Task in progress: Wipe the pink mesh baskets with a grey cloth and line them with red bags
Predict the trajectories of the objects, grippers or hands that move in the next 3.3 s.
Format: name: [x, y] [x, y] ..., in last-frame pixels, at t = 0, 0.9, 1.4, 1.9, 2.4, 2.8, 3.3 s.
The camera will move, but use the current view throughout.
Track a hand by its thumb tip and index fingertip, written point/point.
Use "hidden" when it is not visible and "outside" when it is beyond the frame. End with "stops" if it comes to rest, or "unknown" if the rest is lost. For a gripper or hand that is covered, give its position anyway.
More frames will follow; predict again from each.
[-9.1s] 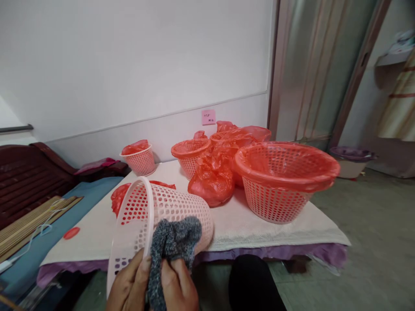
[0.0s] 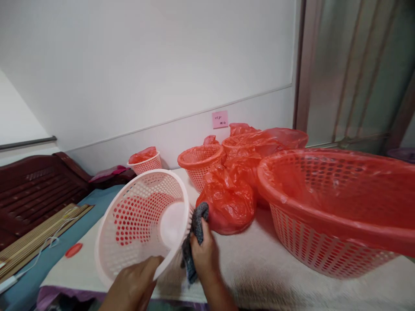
pale pink mesh basket: [149, 226] [158, 217] [147, 231] [152, 233] [163, 220] [159, 224] hidden
grey cloth: [195, 235] [161, 244] [154, 252] [166, 248] [165, 251] [180, 233] [170, 237]
left hand: [158, 278]/[170, 268] [157, 231]/[154, 222] [133, 231]/[132, 224] [137, 227]/[138, 223] [153, 219]/[158, 215] [167, 297]/[168, 262] unknown
right hand: [195, 237]/[196, 217] [161, 280]/[147, 257] [154, 295]/[138, 263] [162, 285]/[158, 250] [156, 295]/[158, 255] [175, 260]/[177, 232] [172, 272]/[164, 240]

